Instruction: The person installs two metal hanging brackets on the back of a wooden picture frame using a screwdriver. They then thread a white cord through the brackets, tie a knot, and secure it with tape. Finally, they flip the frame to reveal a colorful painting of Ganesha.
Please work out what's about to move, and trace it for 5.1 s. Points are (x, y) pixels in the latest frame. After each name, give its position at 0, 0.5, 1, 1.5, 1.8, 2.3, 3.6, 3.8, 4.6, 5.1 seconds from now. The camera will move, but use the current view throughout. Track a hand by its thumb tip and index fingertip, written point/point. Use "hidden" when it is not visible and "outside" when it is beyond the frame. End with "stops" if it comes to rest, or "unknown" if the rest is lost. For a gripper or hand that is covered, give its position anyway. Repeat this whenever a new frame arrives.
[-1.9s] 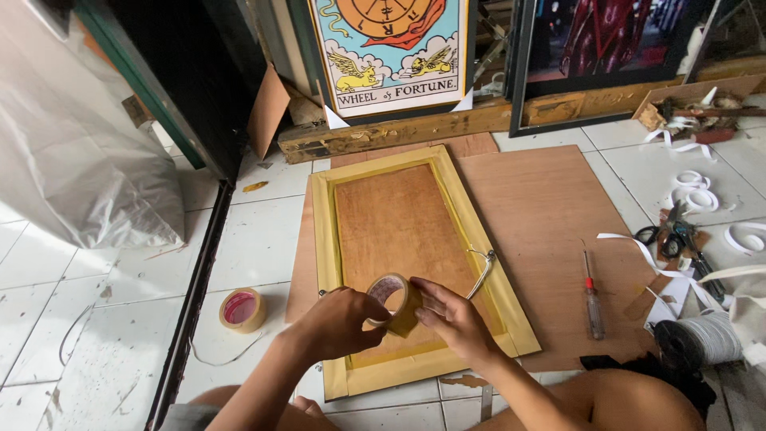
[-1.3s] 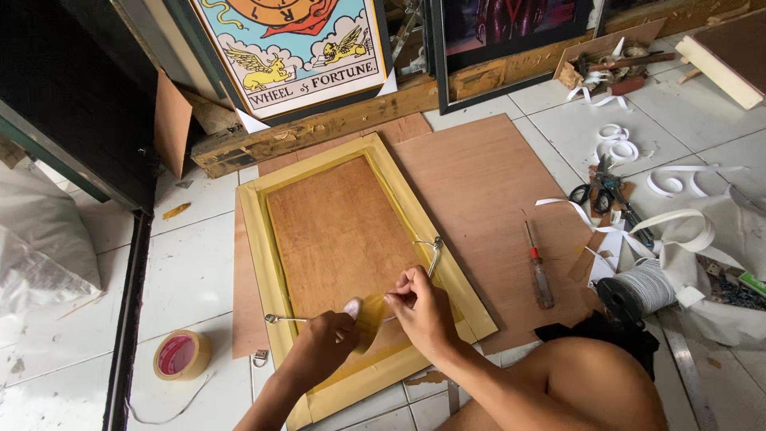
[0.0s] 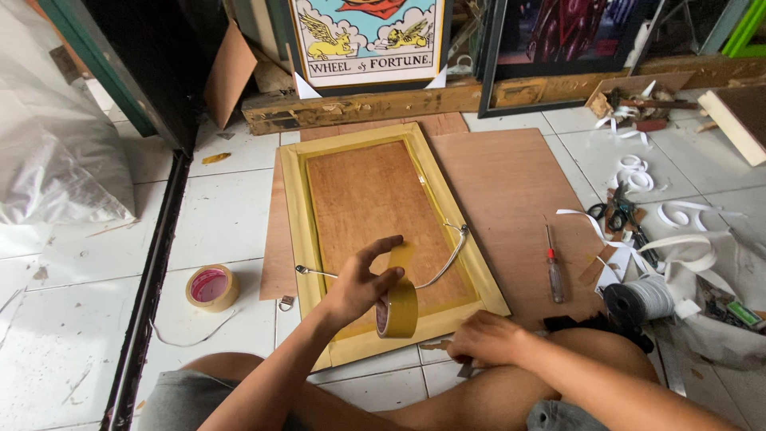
roll of brown packing tape: (396, 309) (395, 308) (396, 318) (396, 326) (396, 345) (403, 369) stops
small metal cutter blade: (466, 369) (450, 311) (406, 266) (468, 281) (495, 287) hidden hidden hidden hidden hidden
white hanging cord: (421, 285) (421, 285) (421, 285) (421, 285) (421, 285) (421, 285) (411, 294) stops
left hand: (400, 271)/(404, 242) (398, 283)/(399, 242) (400, 289)/(404, 253) (403, 292)/(409, 256) (408, 328)/(419, 284) (461, 296)/(449, 231) (443, 232)/(441, 232) (443, 231)/(441, 233) (441, 232)/(438, 234) (447, 231)/(436, 230)
right hand: (474, 357)/(467, 359) (460, 316)/(459, 312) (417, 268)/(412, 266) (415, 272)/(408, 274) (502, 289)/(502, 288) (491, 228)/(461, 229) (454, 227)/(457, 228) (453, 225)/(456, 225) (449, 234)/(445, 203) (453, 228)/(451, 201)

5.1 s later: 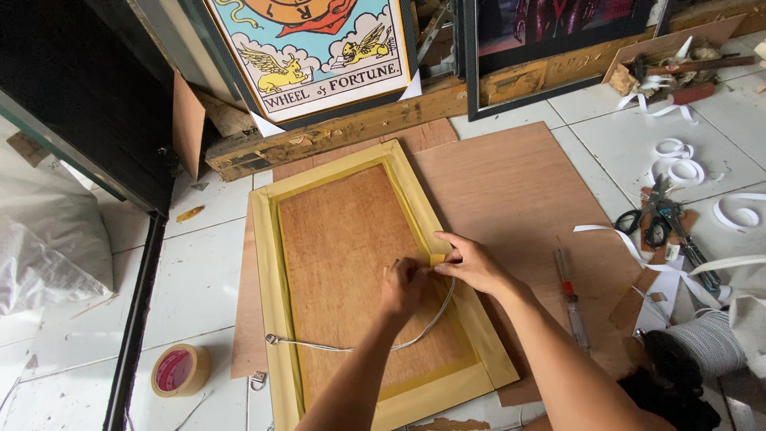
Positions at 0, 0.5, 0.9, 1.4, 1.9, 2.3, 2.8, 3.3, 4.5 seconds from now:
wooden picture frame with Ganesha painting: (366, 281) (366, 281) (366, 281) (366, 281) (366, 281) (366, 281) (366, 281) (366, 281) (263, 202)
short strip of brown tape: (437, 261) (435, 271) (429, 270) (433, 277) (430, 276) (429, 276) (429, 278) (431, 283) hidden
white hanging cord: (399, 347) (340, 349) (360, 351) (357, 350) (351, 350) (353, 350) (359, 351) (341, 351) hidden
left hand: (432, 272)/(421, 270) (424, 282)/(426, 281) (428, 282)/(426, 283) (425, 278)/(425, 284) (420, 277)/(423, 285) (424, 277)/(425, 284) (424, 281)/(425, 288) (423, 291)/(425, 289) (232, 260)/(235, 225)
right hand: (437, 269)/(433, 234) (438, 275)/(428, 243) (437, 275)/(430, 245) (439, 280)/(435, 277) (434, 283)/(430, 270) (437, 272)/(434, 271) (435, 272)/(433, 272) (432, 282)/(437, 281) (501, 261)/(480, 265)

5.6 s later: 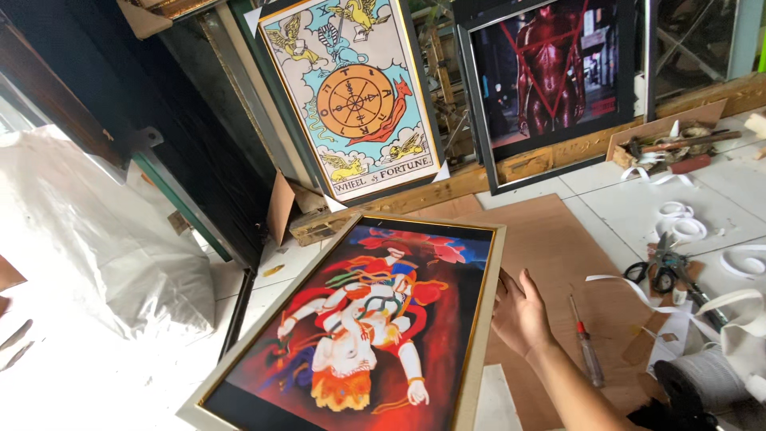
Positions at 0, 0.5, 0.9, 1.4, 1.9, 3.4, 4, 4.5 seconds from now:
wooden picture frame with Ganesha painting: (365, 326) (360, 278) (355, 231) (347, 157) (362, 125) hidden (352, 103) (352, 103)
right hand: (519, 269)/(490, 266) (482, 290)/(462, 305) (539, 263)/(536, 268) (538, 277)/(521, 282) (515, 280)/(498, 287) (498, 291)/(483, 302) (499, 294)/(486, 303) (511, 306)/(496, 319)

